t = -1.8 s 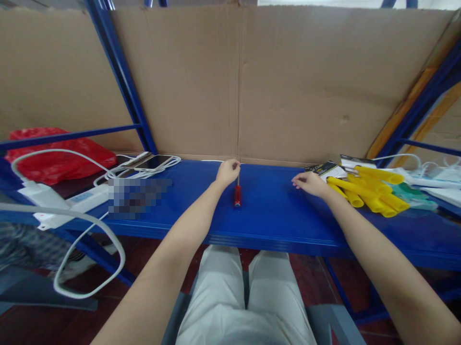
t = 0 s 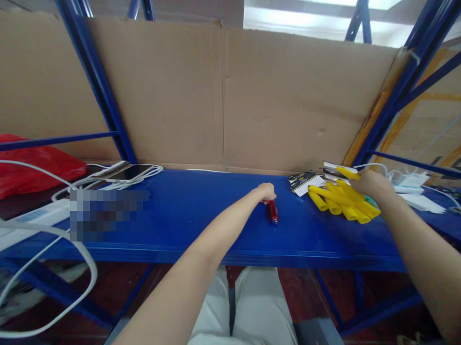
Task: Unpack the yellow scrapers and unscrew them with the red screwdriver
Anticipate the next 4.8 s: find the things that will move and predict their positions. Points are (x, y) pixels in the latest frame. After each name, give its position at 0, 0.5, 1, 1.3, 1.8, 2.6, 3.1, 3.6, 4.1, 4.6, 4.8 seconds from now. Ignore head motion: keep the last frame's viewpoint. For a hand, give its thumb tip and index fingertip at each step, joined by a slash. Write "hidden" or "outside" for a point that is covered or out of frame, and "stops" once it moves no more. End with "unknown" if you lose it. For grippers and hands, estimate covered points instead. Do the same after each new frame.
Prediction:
red-handled screwdriver: (271, 202) (302, 204) (299, 202) stops
yellow scraper: (350, 173) (328, 165) (262, 164) (252, 174) (242, 173) (206, 172) (220, 179) (227, 181) (231, 183) (234, 183) (239, 187)
black and white cardboard sleeve: (339, 169) (317, 159) (254, 155) (243, 162) (245, 171) (255, 174) (260, 176) (265, 178) (269, 178) stops
left hand: (273, 198)/(270, 202) (301, 196)/(298, 199) (239, 152)/(239, 147) (238, 170)/(234, 167) (243, 166)/(248, 170) (213, 160)/(212, 165) (227, 174)/(226, 176) (236, 177)/(234, 180) (242, 179)/(238, 182) (243, 183)/(230, 167) (245, 188)/(232, 173)
right hand: (348, 180)/(352, 180) (326, 171)/(330, 167) (263, 171)/(263, 164) (254, 183)/(253, 175) (246, 181)/(252, 174) (266, 174)/(264, 176) (268, 173)/(272, 172) (256, 179)/(256, 176) (261, 177)/(263, 174) (257, 174)/(258, 168) (255, 171)/(250, 174)

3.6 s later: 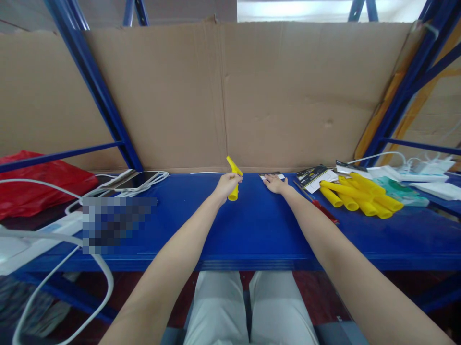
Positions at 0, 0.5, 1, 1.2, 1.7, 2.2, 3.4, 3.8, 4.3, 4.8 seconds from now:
red-handled screwdriver: (315, 202) (315, 202) (315, 202) (315, 202) hidden hidden (287, 166) (273, 185) stops
yellow scraper: (234, 183) (238, 185) (242, 184) (246, 188) (244, 194) (245, 192) (222, 188) (220, 192) stops
left hand: (242, 178)/(241, 181) (249, 180)/(245, 183) (251, 183)/(235, 168) (253, 189)/(238, 173) (255, 190)/(245, 170) (259, 187)/(251, 167) (233, 182)/(231, 178) (232, 186)/(231, 183) stops
right hand: (263, 179)/(263, 175) (268, 176)/(269, 172) (263, 173)/(264, 166) (261, 170)/(257, 173) (262, 172)/(261, 176) (262, 169)/(261, 172) (293, 174)/(293, 174) (282, 191)/(281, 191) stops

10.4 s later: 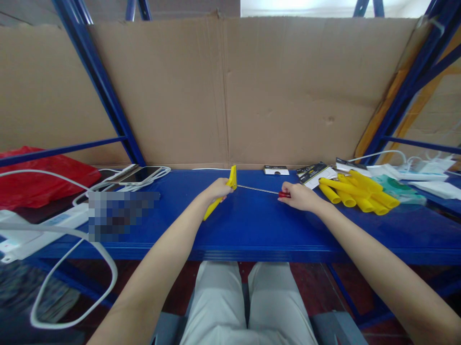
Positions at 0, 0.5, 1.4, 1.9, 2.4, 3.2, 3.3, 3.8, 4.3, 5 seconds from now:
yellow scraper: (221, 195) (221, 195) (221, 194) (221, 195) (222, 194) (225, 195) (226, 195) (227, 197) (229, 196) (264, 185)
small metal screw: hidden hidden hidden hidden hidden hidden hidden (246, 187) (248, 186) (289, 176)
left hand: (232, 191)/(235, 190) (233, 192)/(236, 189) (232, 191)/(235, 189) (232, 192)/(235, 190) (233, 192)/(236, 191) (240, 189)/(240, 186) (241, 190)/(241, 186) (242, 193)/(243, 189) (243, 193)/(244, 189) (274, 179)/(278, 177)
right hand: (280, 198)/(284, 195) (279, 198)/(284, 195) (276, 199)/(281, 197) (280, 198)/(285, 197) (279, 202)/(279, 201) (246, 185)/(248, 184) (246, 185)/(248, 185) (248, 187)/(248, 188) (250, 188)/(249, 188) (290, 178)/(289, 179)

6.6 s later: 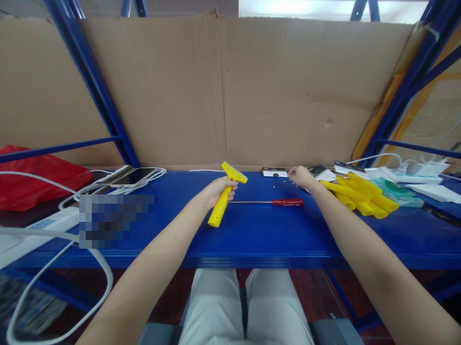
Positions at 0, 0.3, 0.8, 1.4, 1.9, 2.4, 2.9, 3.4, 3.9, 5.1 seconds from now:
red-handled screwdriver: (269, 202) (269, 202) (269, 202) (269, 202) (269, 202) (269, 202) (269, 202) (269, 202) (270, 203) (276, 183)
yellow scraper: (224, 196) (225, 196) (226, 197) (226, 196) (226, 196) (222, 186) (236, 190) (236, 190) (232, 189) (228, 177)
small metal screw: (285, 182) (282, 181) (281, 176) (271, 182) (270, 182) (269, 181) (269, 181) (269, 181) (269, 181) hidden
left hand: (237, 186)/(236, 180) (238, 186)/(237, 180) (238, 186)/(237, 181) (240, 187)/(239, 182) (241, 187)/(239, 183) (232, 185)/(241, 174) (240, 190)/(251, 178) (242, 188)/(252, 178) (237, 189)/(247, 178) (236, 180)/(234, 175)
right hand: (289, 178)/(286, 179) (283, 181)/(285, 182) (281, 177)/(280, 178) (273, 183)/(270, 185) (271, 180)/(268, 180) (274, 178)/(271, 179) (286, 177)/(282, 180) (281, 184)/(278, 186) (274, 200)/(276, 202) (284, 189)/(288, 186)

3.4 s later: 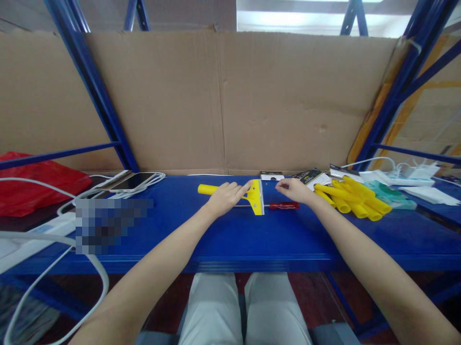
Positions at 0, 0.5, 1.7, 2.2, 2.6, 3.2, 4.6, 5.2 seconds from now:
red-handled screwdriver: (267, 206) (267, 206) (273, 187) (270, 187) (270, 189) (270, 190) (270, 191) (266, 186)
yellow scraper: (234, 194) (229, 193) (226, 181) (218, 204) (219, 205) (220, 205) (219, 204) (216, 203)
left hand: (240, 192)/(250, 182) (235, 193)/(245, 182) (233, 185)/(232, 179) (231, 191)/(229, 185) (232, 192)/(231, 186) (233, 192)/(231, 185) (230, 193)/(229, 182) (227, 191)/(224, 181)
right hand: (278, 187)/(275, 190) (271, 204)/(273, 205) (281, 192)/(285, 190) (277, 194)/(281, 190) (277, 195)/(281, 191) (277, 195)/(281, 191) (278, 196)/(280, 199) (275, 190)/(274, 186)

